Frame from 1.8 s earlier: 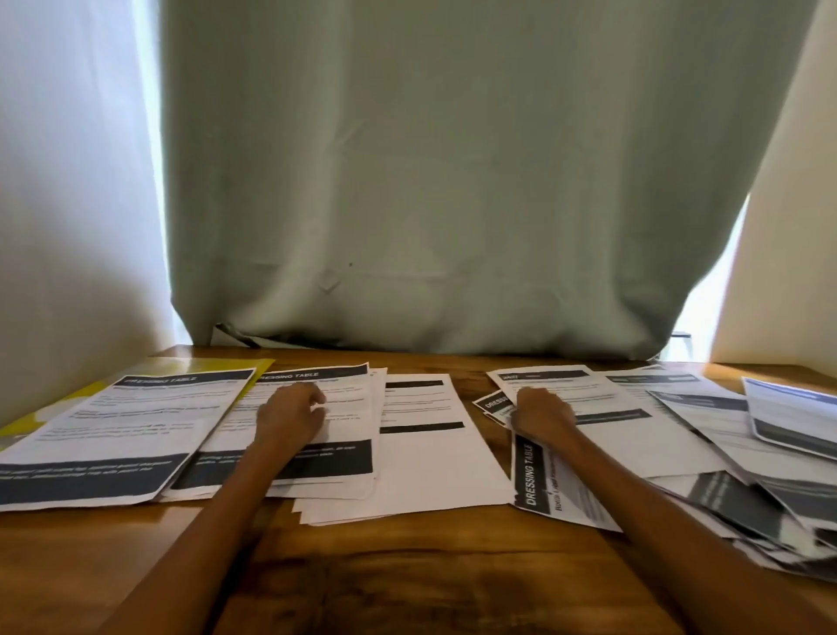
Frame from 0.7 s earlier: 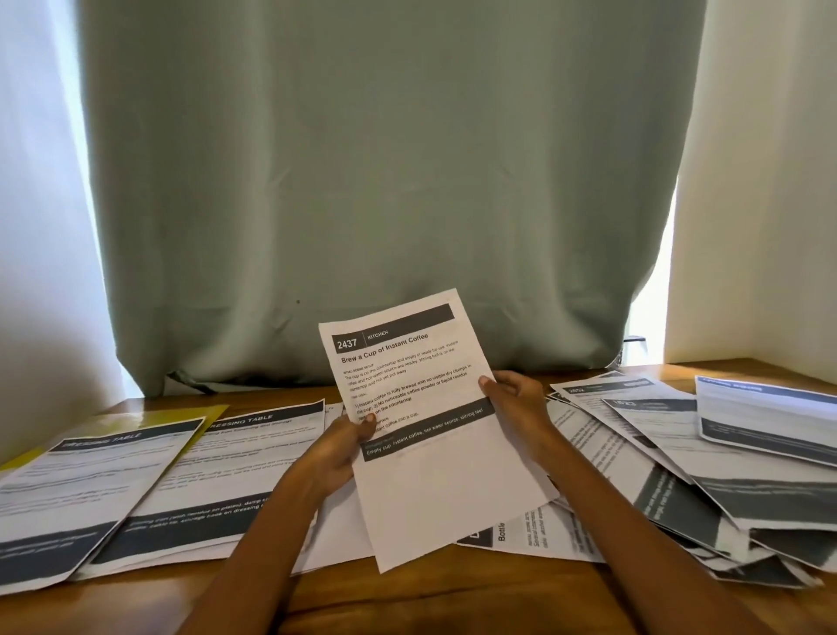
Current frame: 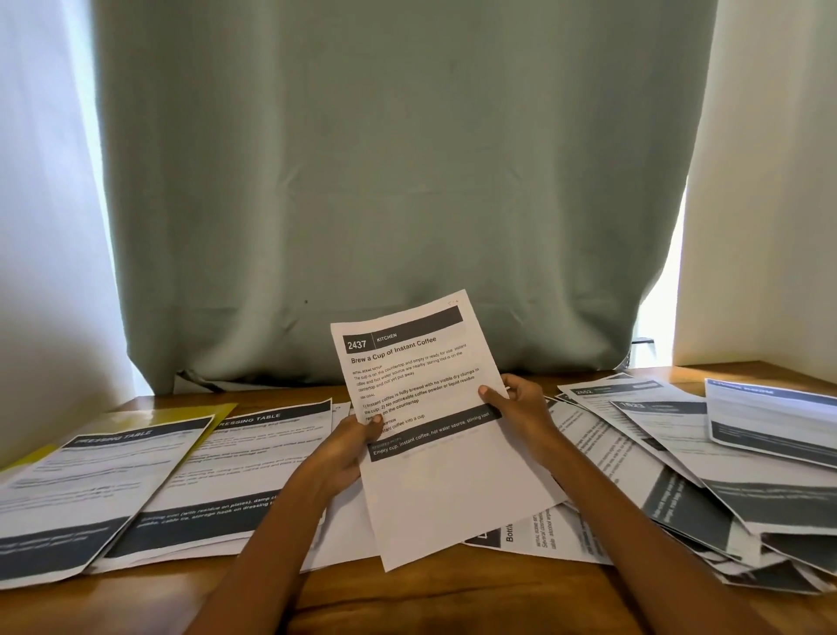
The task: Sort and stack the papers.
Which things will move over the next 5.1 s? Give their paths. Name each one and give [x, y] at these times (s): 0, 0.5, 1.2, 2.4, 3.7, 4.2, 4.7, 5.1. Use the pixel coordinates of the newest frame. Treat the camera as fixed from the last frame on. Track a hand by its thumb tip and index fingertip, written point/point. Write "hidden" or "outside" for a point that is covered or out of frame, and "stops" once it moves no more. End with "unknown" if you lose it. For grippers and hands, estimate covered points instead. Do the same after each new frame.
sheet 2437, Brew a Cup of Instant Coffee: [442, 426] [468, 438] [409, 443] [370, 480] [330, 475] stops
sheet 1623, Store Kitchen Cloths: [745, 467] [745, 467] [745, 467] [802, 486] [574, 450] [563, 441] [541, 431] [678, 420]
sheet 2652, Screen Cleaning Check: [617, 397] [617, 397] [617, 397] [617, 397] [548, 320] [561, 312] [604, 393] [512, 432]
left hand: [387, 419]/[392, 408] [337, 444]/[320, 420] [316, 461]/[294, 427] [414, 436]/[400, 418] [488, 418]/[495, 408] [480, 419]/[479, 403] [457, 406]/[457, 394] [568, 424]/[562, 405]
right hand: [482, 388]/[484, 387] [505, 405]/[506, 393] [438, 396]/[439, 380] [640, 456]/[654, 438] [626, 381]/[623, 384] [630, 376]/[626, 376] [594, 394]/[615, 379] [732, 401]/[738, 382]

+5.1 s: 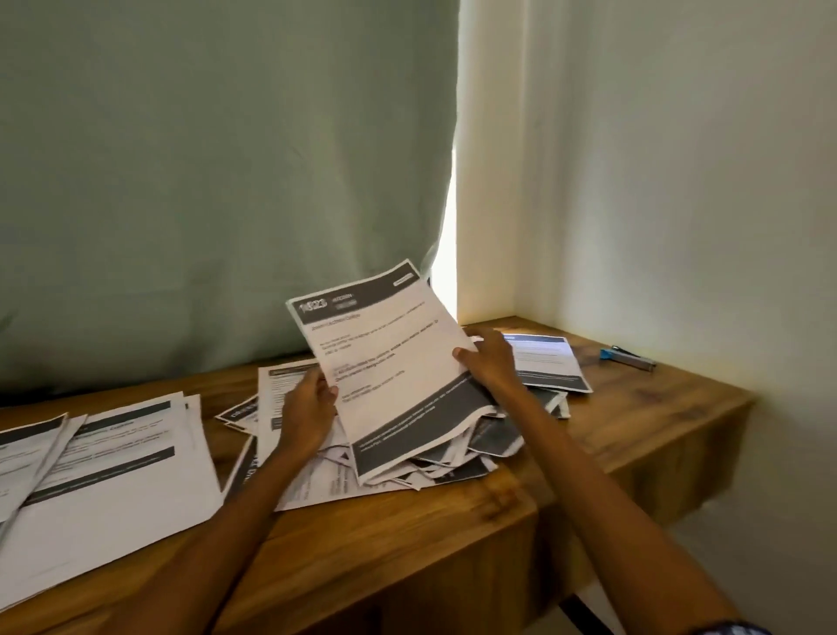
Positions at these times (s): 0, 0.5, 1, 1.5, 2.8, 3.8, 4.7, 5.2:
sheet 1623, Store Kitchen Cloths: [392, 367] [624, 410] [602, 406] [616, 378] stops
sheet headed Living Room: [547, 361] [547, 361] [547, 361] [547, 361] [493, 339] [421, 361] [438, 324] [437, 324]
left hand: [333, 387]/[331, 371] [578, 421]/[562, 376] [516, 399]/[503, 377] [580, 411]/[566, 382] [433, 356]/[410, 353] [376, 387]/[371, 372] [395, 361]/[392, 343] [395, 364]/[393, 349]
right hand: [454, 347]/[462, 332] [587, 401]/[609, 402] [583, 403]/[582, 383] [615, 361]/[616, 348] [480, 382]/[466, 346] [478, 309]/[468, 328] [479, 326]/[473, 321] [479, 330]/[473, 326]

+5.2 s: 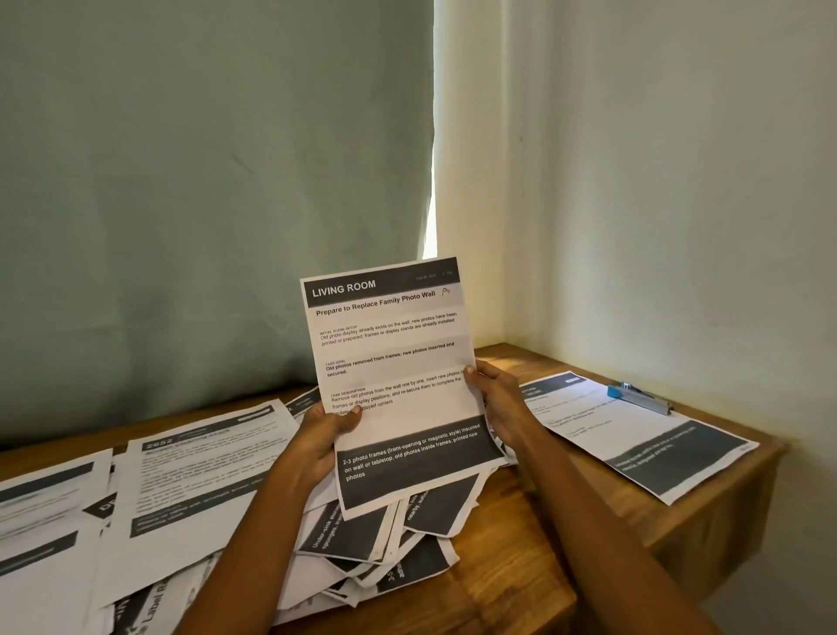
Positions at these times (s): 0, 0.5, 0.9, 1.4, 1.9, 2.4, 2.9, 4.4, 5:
sheet 2652, Screen Cleaning Check: [196, 484] [196, 484] [196, 484] [196, 484] [196, 484] [196, 484] [196, 484] [184, 489] [29, 554]
sheet headed Living Room: [399, 384] [339, 403] [207, 368] [177, 439] [169, 439] [100, 448] outside outside outside
left hand: [364, 414]/[363, 394] [275, 442]/[282, 421] outside outside outside outside outside outside [20, 482]/[39, 480]
right hand: [463, 370]/[457, 364] [395, 402]/[399, 388] [276, 381]/[289, 362] [233, 403]/[244, 389] [222, 398]/[234, 386] [166, 411]/[176, 392] outside [92, 523]/[125, 500] [23, 488]/[22, 510]

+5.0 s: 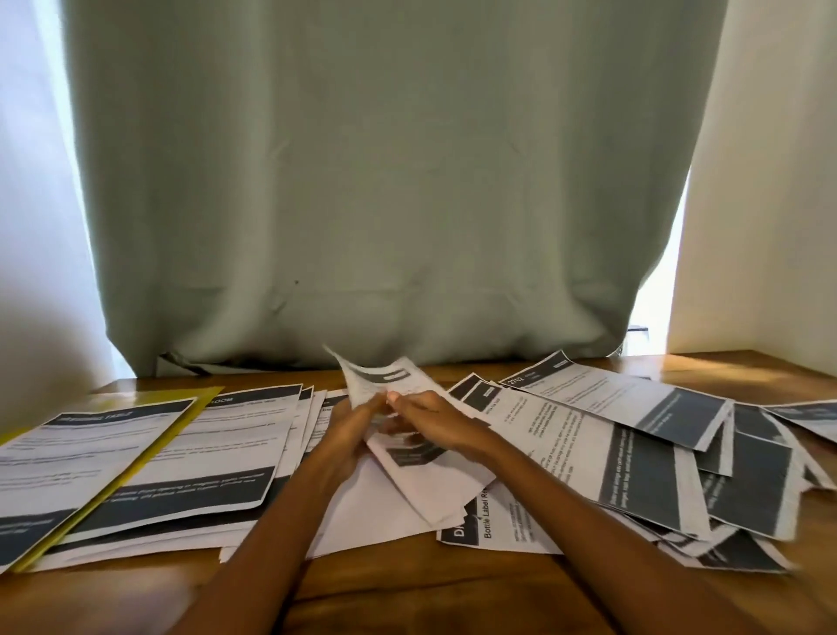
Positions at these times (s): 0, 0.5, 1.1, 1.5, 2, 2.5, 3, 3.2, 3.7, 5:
sheet 2652, Screen Cleaning Check: [418, 441] [423, 416] [443, 429] [478, 420] [434, 426] [353, 444] [368, 468] [375, 467] [358, 491] [358, 491]
sheet 2937, Organize the Storage Area: [588, 452] [588, 452] [588, 452] [588, 452] [588, 452] [588, 452] [574, 458] [583, 456] [484, 474] [416, 385]
left hand: [385, 392]/[386, 393] [363, 407]/[366, 386] [368, 421]/[372, 416] [349, 433]/[345, 419] [314, 445]/[290, 420] [303, 446]/[281, 424] [358, 430]/[344, 415] [368, 427]/[358, 416] [430, 395]/[411, 375] [365, 401]/[359, 381]
right hand: [391, 396]/[382, 411] [479, 380]/[471, 381] [491, 388]/[482, 374] [525, 384]/[519, 372] [485, 389]/[478, 373] [392, 398]/[389, 377] [448, 450]/[446, 437] [471, 411]/[463, 403] [417, 395]/[411, 394] [477, 374]/[476, 364]

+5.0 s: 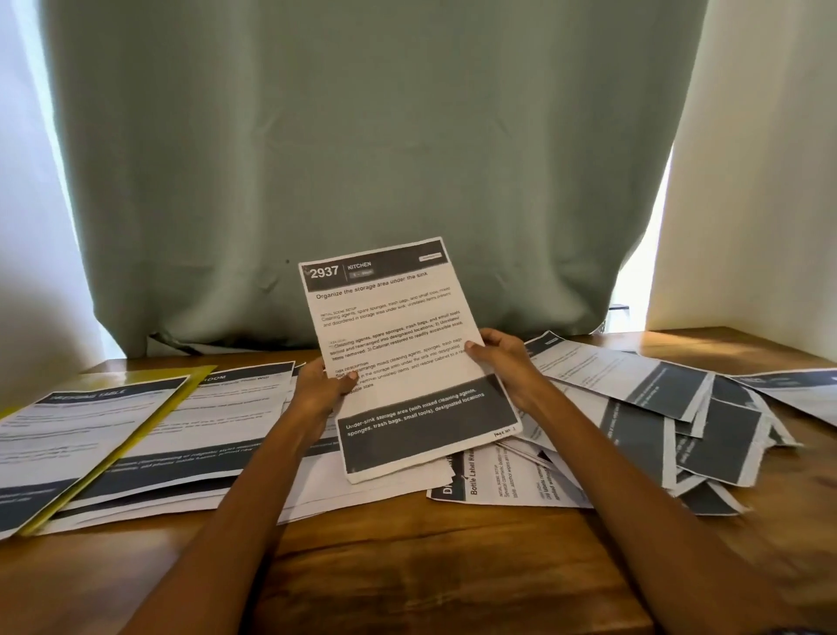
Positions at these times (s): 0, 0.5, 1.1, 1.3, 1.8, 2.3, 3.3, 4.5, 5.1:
blue and silver stapler: hidden outside outside outside outside [748, 349] [726, 349] stops
sheet 2937, Organize the Storage Area: [405, 356] [591, 329] outside outside outside outside outside outside outside
sheet 1670, Peel Garlic Cloves: [615, 432] [615, 432] [615, 432] [615, 432] [615, 432] [615, 432] [615, 432] [538, 407] [525, 406]
left hand: [357, 374]/[350, 356] [551, 352]/[519, 295] outside/[829, 410] outside/[802, 404] outside/[799, 378] [749, 402]/[700, 382] outside/[830, 404] [425, 382]/[422, 379] [428, 373]/[415, 368]
right hand: [464, 347]/[463, 338] [673, 305]/[684, 285] outside outside outside [751, 351]/[765, 336] outside [479, 436]/[474, 405] [491, 388]/[494, 370]

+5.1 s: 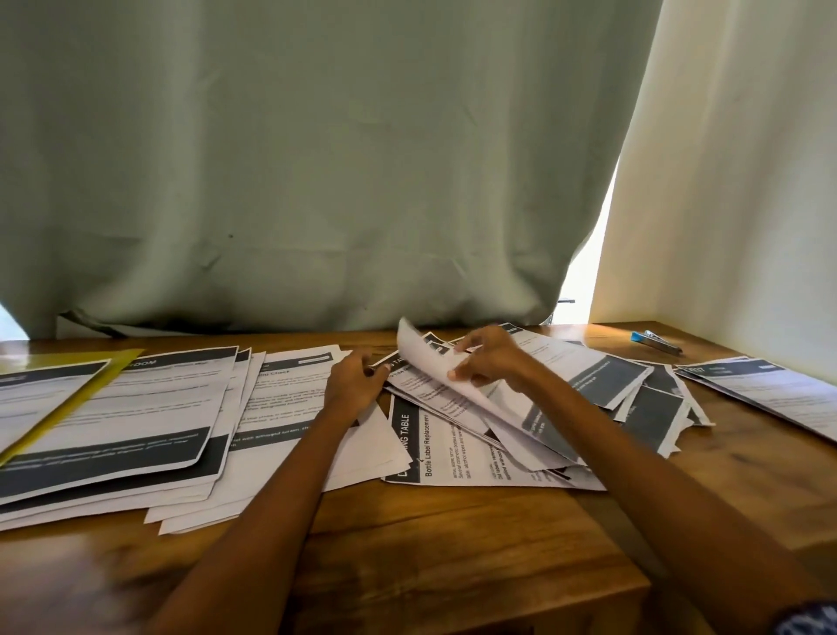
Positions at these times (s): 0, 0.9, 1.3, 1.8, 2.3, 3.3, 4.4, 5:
sheet 1670, Peel Garlic Cloves: [484, 393] [403, 348] [420, 336] [594, 321] [832, 357] outside stops
sheet 2762, Kitchen: [575, 364] [575, 364] [575, 364] [575, 364] [575, 364] [575, 364] [519, 377] [506, 326]
left hand: [385, 360]/[372, 354] [347, 350]/[339, 329] [369, 356]/[359, 339] [546, 351]/[536, 312] [791, 390]/[757, 356] [556, 374]/[561, 361] [499, 391]/[490, 372] [452, 350]/[461, 337]
right hand: [449, 375]/[452, 357] [480, 337]/[473, 346] [484, 347]/[482, 340] [655, 295]/[664, 286] [827, 381]/outside [627, 369]/[634, 360] [559, 367]/[558, 367] [610, 346]/[611, 348]

